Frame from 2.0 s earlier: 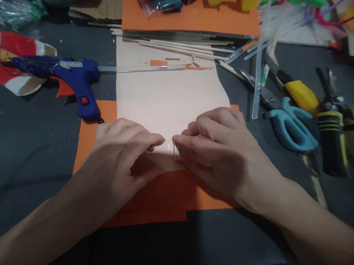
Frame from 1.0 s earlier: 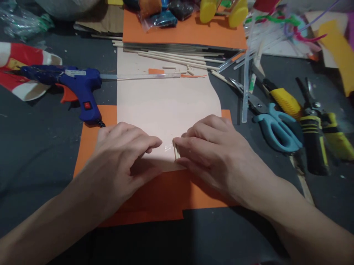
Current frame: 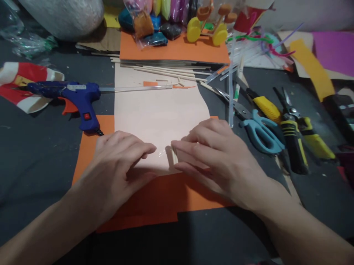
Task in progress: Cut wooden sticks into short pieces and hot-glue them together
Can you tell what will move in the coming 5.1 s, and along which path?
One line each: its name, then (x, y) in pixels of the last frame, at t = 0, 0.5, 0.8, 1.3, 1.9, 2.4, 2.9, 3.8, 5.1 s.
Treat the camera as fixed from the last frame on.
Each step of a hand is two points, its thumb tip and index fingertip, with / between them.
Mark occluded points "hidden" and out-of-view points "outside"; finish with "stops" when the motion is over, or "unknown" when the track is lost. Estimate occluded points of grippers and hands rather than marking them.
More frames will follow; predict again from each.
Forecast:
glued bundle of short wooden sticks: (174, 155) (169, 158) (172, 158) (169, 159) (160, 195) (158, 196) (170, 163) (161, 171) (165, 197)
left hand: (157, 170)/(153, 155) (155, 168)/(154, 154) (156, 169)/(153, 154) (156, 168)/(152, 155) (165, 177)/(166, 185) (163, 175)/(160, 185) (151, 155)/(154, 151) (168, 184)/(161, 155) (175, 218)/(175, 182)
right hand: (178, 161)/(174, 151) (173, 162)/(170, 157) (173, 166)/(171, 154) (170, 165)/(172, 159) (163, 198)/(155, 177) (161, 193)/(154, 183) (171, 168)/(172, 159) (165, 188)/(155, 166) (168, 228)/(158, 173)

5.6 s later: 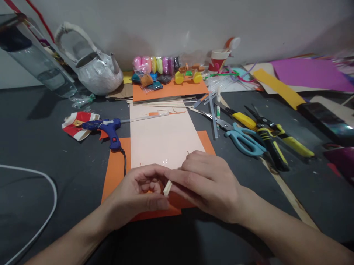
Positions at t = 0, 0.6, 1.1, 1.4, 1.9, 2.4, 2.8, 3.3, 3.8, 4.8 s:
blue hot glue gun: (108, 127) (108, 127) (108, 127) (108, 125) (109, 113) (129, 110) (141, 113) (148, 101) (205, 120) (207, 141)
flattened red and white paper cup: (80, 125) (80, 125) (80, 125) (80, 125) (80, 125) (80, 125) (113, 114) (117, 122) stops
glued bundle of short wooden sticks: (168, 188) (168, 191) (154, 178) (146, 181) (145, 180) (149, 162) (139, 148) (135, 145) (131, 145) (139, 153)
left hand: (172, 202)/(174, 179) (171, 201)/(174, 182) (157, 185)/(153, 167) (150, 186)/(143, 168) (150, 186)/(144, 168) (152, 166)/(146, 151) (143, 153)/(141, 146) (141, 149)/(137, 143) (135, 149)/(129, 137) (137, 159)/(139, 150)
right hand: (171, 185)/(165, 175) (172, 196)/(166, 175) (160, 146)/(159, 139) (107, 133)/(118, 128) (107, 127)/(115, 126) (123, 123)/(128, 120) (134, 125)/(135, 127) (140, 108)/(151, 121) (199, 137)/(199, 153) unknown

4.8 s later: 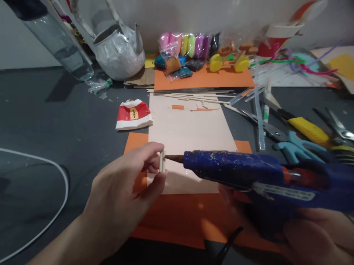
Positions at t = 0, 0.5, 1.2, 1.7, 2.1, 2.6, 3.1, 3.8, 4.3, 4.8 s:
blue hot glue gun: hidden (272, 178) (265, 159) (254, 165) (254, 166) hidden hidden hidden hidden hidden
glued bundle of short wooden sticks: (162, 161) (166, 165) (168, 174) (168, 173) (167, 174) (162, 158) (169, 167) (169, 167) (169, 165) (167, 163)
left hand: (159, 168)/(164, 158) (165, 169)/(161, 161) (166, 180)/(165, 168) (166, 174)/(168, 174) (164, 177)/(168, 167) (160, 164)/(163, 146) (162, 171)/(169, 150) (162, 171)/(173, 150) (164, 172)/(172, 150) (164, 172)/(168, 146)

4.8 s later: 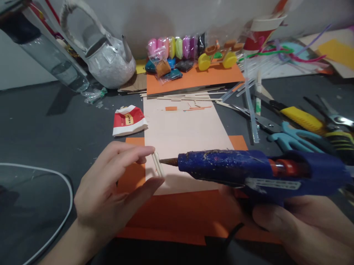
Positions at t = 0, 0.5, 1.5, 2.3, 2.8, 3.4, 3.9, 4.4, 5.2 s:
blue hot glue gun: (263, 175) (262, 176) (261, 177) (258, 177) (257, 177) (256, 177) (241, 161) (175, 115) (159, 118)
glued bundle of short wooden sticks: (158, 164) (157, 163) (155, 162) (153, 160) (151, 158) (150, 157) (141, 152) (104, 135) (194, 193)
left hand: (157, 173)/(156, 149) (156, 171)/(156, 148) (152, 169)/(154, 146) (151, 165)/(152, 144) (151, 164)/(150, 143) (151, 162)/(147, 144) (142, 157)/(133, 137) (106, 142)/(89, 120) (193, 198)/(193, 184)
right hand: (245, 204)/(235, 217) (245, 201)/(248, 224) (237, 202)/(243, 221) (239, 202)/(239, 224) unknown

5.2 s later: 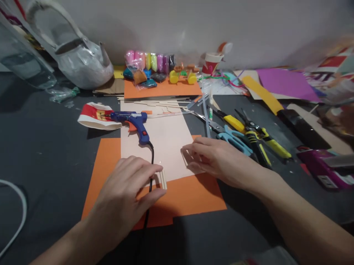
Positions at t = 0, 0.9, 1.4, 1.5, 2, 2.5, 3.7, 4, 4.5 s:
glued bundle of short wooden sticks: (163, 179) (168, 170) stops
single short wooden stick: (184, 158) (178, 166) (178, 167) (177, 167) (172, 168) stops
left hand: (162, 183)/(162, 172) (168, 174)/(165, 166) (165, 172)/(167, 166) (166, 172)/(167, 166) (165, 172)/(165, 165) (166, 172)/(165, 165) (165, 170)/(167, 167) (164, 169)/(164, 170) (165, 169)/(165, 173)
right hand: (190, 159)/(188, 161) (182, 169)/(177, 166) (185, 165)/(180, 168) (183, 166)/(180, 169) (180, 168)/(177, 170) (178, 168)/(176, 170) (170, 172)/(180, 174) (170, 172)/(182, 174) (171, 170)/(176, 173)

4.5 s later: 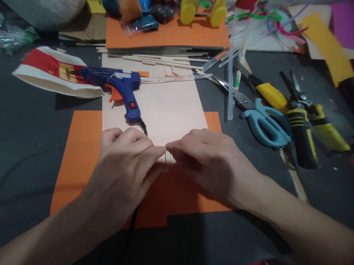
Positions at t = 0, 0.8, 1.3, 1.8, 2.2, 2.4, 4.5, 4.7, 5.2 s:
blue hot glue gun: (122, 82) (122, 82) (122, 82) (122, 82) (122, 82) (122, 82) (3, 63) (19, 72) (19, 72)
flattened red and white paper cup: (59, 73) (59, 73) (59, 73) (59, 73) (59, 73) (59, 73) outside hidden hidden
left hand: (163, 156)/(162, 160) (162, 155)/(162, 159) (163, 156)/(163, 157) (157, 155)/(159, 150) (152, 153)/(157, 149) (151, 153)/(156, 149) outside outside (154, 176)/(152, 156)
right hand: (170, 158)/(177, 161) (171, 157)/(187, 164) (169, 158)/(184, 162) (174, 161)/(173, 154) (173, 158)/(170, 156) (173, 159)/(169, 155) (16, 89)/(33, 77) (74, 110)/(83, 97) (174, 172)/(175, 152)

